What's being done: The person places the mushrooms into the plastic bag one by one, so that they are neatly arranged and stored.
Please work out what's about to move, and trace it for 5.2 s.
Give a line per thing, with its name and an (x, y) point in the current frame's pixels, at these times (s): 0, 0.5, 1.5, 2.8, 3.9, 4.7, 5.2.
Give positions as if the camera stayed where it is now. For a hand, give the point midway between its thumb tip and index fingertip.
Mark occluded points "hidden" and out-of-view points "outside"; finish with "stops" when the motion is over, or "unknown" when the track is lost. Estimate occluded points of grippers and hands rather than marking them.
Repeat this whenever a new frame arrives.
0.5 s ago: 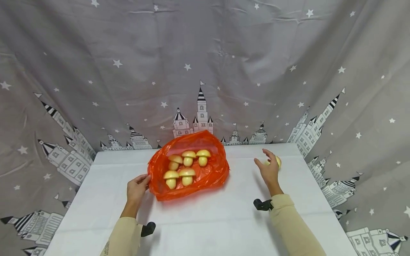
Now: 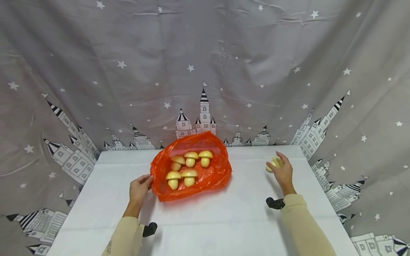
yellow toy mushroom: (274, 164) (275, 165) (271, 166) (254, 168) (246, 168) (244, 164) (238, 162)
right hand: (264, 157) (270, 159) (266, 162) (249, 164) (241, 163) (238, 159) (232, 158)

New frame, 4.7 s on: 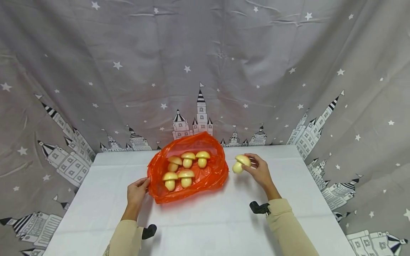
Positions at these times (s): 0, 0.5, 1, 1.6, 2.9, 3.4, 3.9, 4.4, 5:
yellow toy mushroom: (241, 164) (235, 162) (226, 162) (217, 161) (204, 163) (201, 166) (201, 170) (201, 172) (201, 174)
right hand: (235, 160) (229, 158) (221, 158) (212, 157) (196, 157) (193, 161) (194, 164) (194, 168) (194, 169)

